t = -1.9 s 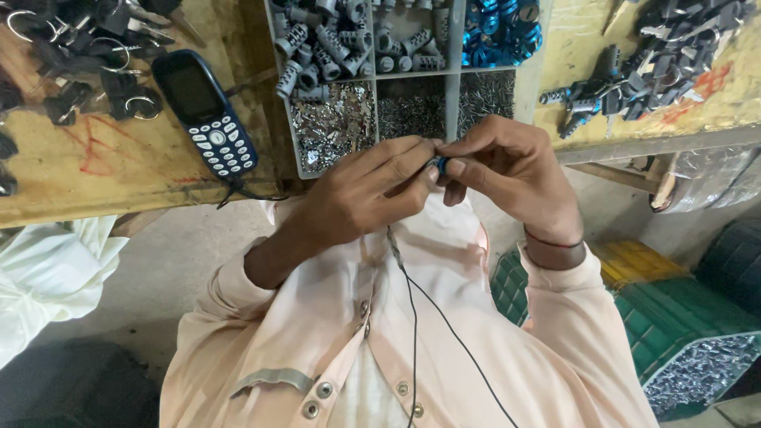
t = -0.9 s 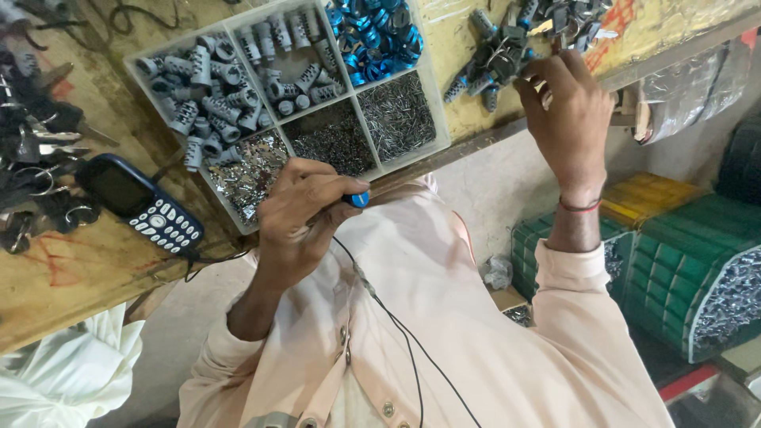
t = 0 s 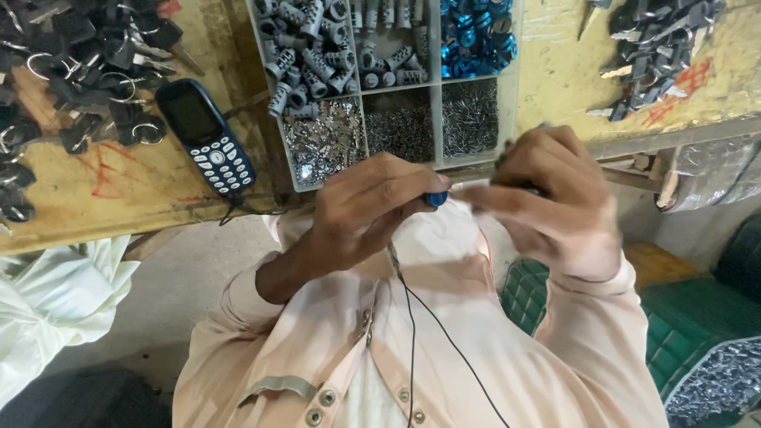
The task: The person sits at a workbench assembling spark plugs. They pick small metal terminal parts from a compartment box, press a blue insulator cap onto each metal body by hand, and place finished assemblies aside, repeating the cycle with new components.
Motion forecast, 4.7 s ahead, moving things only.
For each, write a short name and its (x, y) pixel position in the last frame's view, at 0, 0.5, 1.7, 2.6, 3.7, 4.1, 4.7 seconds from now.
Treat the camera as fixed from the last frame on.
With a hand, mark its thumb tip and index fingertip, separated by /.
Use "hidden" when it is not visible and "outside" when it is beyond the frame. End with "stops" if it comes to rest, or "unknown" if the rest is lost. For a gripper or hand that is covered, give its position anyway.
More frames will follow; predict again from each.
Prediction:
bunch of black keys with lock cylinders: (521, 169) hidden (567, 82) stops
left hand: (429, 200)/(436, 173) (418, 215)/(429, 191) (325, 165)/(313, 159) (395, 158)/(399, 143) (386, 164)/(385, 147) (400, 190)/(400, 179) (397, 180)/(396, 171)
right hand: (499, 206)/(498, 194) (446, 207)/(433, 159) (401, 157)/(408, 139) (423, 144)/(419, 141) (409, 168)/(408, 155) (418, 183)/(420, 146) (477, 128)/(482, 123)

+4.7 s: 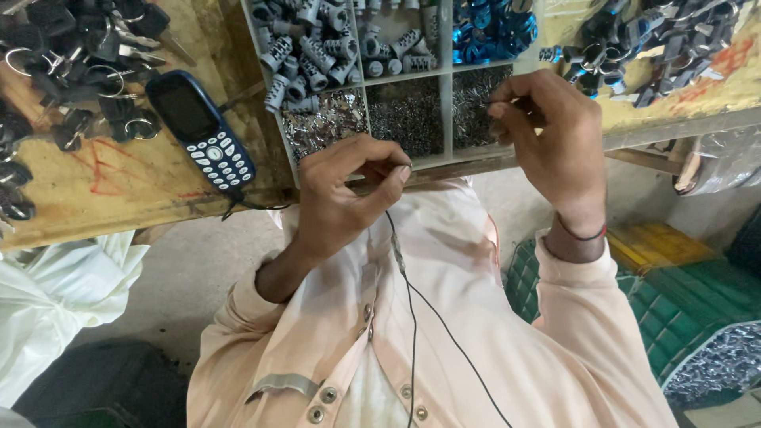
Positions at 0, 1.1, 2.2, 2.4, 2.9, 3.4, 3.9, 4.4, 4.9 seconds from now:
grey slotted lock cylinder: hidden hidden (431, 143) (425, 149) (413, 153) (411, 161) (402, 161) (417, 163) (411, 140)
left hand: (404, 169)/(402, 159) (404, 170)/(407, 159) (403, 169)/(408, 165) (408, 165)/(403, 161) (401, 162)/(391, 164) (400, 170)/(387, 174) (398, 163)/(389, 161) (409, 171)/(410, 155) (401, 162)/(411, 145)
right hand: (490, 112)/(496, 107) (426, 165)/(430, 156) (430, 153)/(417, 126) (444, 142)/(424, 126) (432, 144)/(411, 133) (432, 150)/(415, 145) (430, 157)/(412, 145) outside (502, 102)/(495, 90)

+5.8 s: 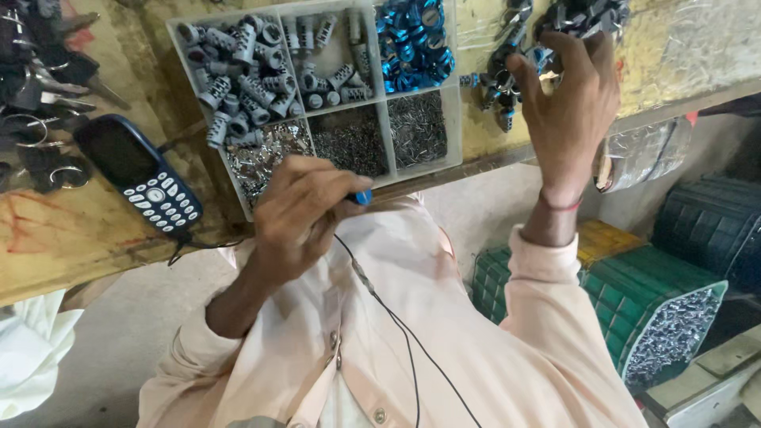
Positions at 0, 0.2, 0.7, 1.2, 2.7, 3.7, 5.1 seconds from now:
bunch of black keys with lock cylinders: (504, 81) (504, 81) (581, 82) (593, 66) hidden hidden hidden
left hand: (358, 197)/(362, 179) (354, 192)/(361, 173) (351, 196)/(354, 176) (349, 198)/(353, 178) (361, 197)/(360, 170) (315, 195)/(312, 175) (284, 178)/(269, 174)
right hand: (507, 73)/(516, 63) (532, 61)/(539, 53) (697, 55)/(663, 39) (665, 56)/(682, 53) (401, 193)/(398, 180) outside (367, 134)/(364, 127)

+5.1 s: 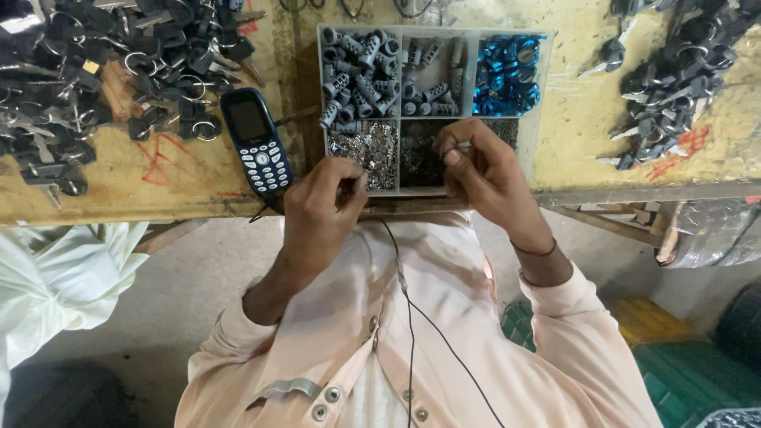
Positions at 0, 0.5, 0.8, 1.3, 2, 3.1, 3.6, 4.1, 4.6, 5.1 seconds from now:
left hand: (366, 177)/(355, 170) (416, 176)/(417, 163) (424, 177)/(426, 161) (421, 176)/(425, 161) (420, 187)/(425, 180) (425, 185)/(430, 180) (428, 197)/(429, 189) (422, 204)/(424, 199) (418, 194)/(420, 187) (416, 191)/(418, 191)
right hand: (448, 153)/(447, 147) (452, 163)/(455, 156) (444, 169)/(444, 161) (442, 169)/(440, 161) (432, 185)/(445, 166) (448, 184)/(456, 177) (441, 196)/(452, 187) (434, 208)/(439, 193) (436, 188)/(438, 171) (438, 100)/(427, 90)

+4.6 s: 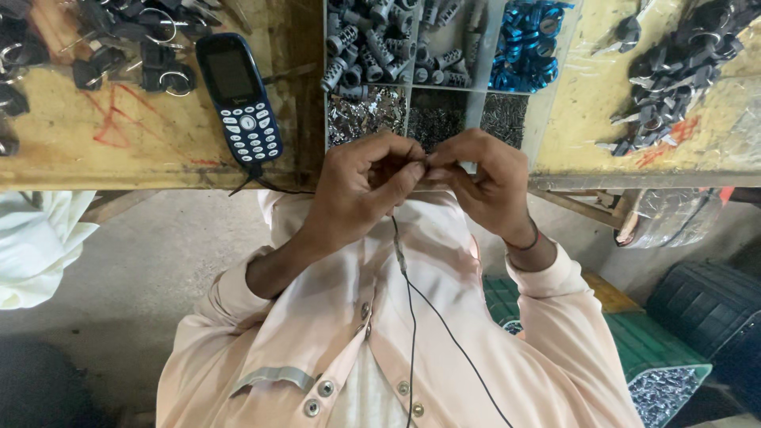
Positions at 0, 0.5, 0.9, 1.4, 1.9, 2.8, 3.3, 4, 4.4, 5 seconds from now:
grey slotted lock cylinder: hidden hidden (449, 41) (432, 173) (417, 168) (433, 166) (427, 167) (417, 168) (421, 177) (436, 183)
shiny blue cap: hidden hidden hidden hidden hidden (450, 158) (421, 197) (425, 171) (424, 178) (482, 146)
black-headed keys on a ring: (627, 33) (627, 33) (627, 33) (627, 33) (627, 33) (627, 33) (627, 33) (680, 66) (477, 182) (467, 185)
left hand: (416, 169)/(418, 162) (413, 166)/(415, 166) (413, 171)/(413, 169) (420, 179)/(414, 176) (417, 174)/(405, 174) (414, 189)/(430, 173) (422, 199)/(435, 170) (426, 174)/(438, 155) (417, 181)/(434, 158) (426, 204)/(433, 155)
right hand: (434, 164)/(440, 146) (442, 67)/(432, 54) (461, 63)/(471, 51) (441, 172)/(440, 152) (439, 179)/(431, 159) (476, 150)/(473, 138) (436, 197)/(440, 157) (632, 78)/(654, 69) (452, 186)/(464, 154) (469, 189)/(473, 120)

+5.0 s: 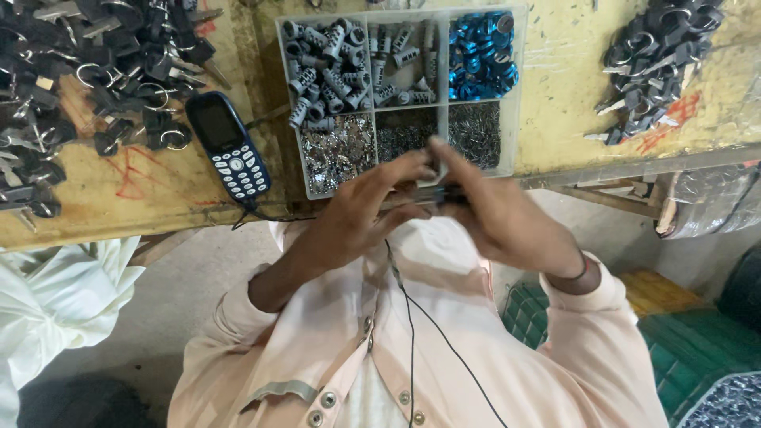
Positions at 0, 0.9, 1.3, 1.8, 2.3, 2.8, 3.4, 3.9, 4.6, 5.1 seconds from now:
grey slotted lock cylinder: (426, 195) (558, 73) stops
shiny blue cap: (466, 154) (559, 84) stops
black-headed keys on a ring: (452, 194) (561, 102) stops
left hand: (416, 216)/(413, 170) (336, 176)/(326, 175) (340, 176)/(335, 166) (402, 185)/(402, 166) (402, 188)/(405, 172) (404, 186)/(398, 168) (406, 188)/(406, 168) (398, 185)/(398, 165) (393, 202)/(406, 177) (406, 208)/(412, 203)
right hand: (457, 196)/(447, 131) (407, 159)/(412, 148) (431, 146)/(431, 138) (427, 174)/(427, 168) (421, 174)/(426, 166) (424, 170)/(420, 162) (426, 173)/(427, 162) (420, 181)/(424, 169) (427, 186)/(429, 174) (418, 205)/(428, 173)

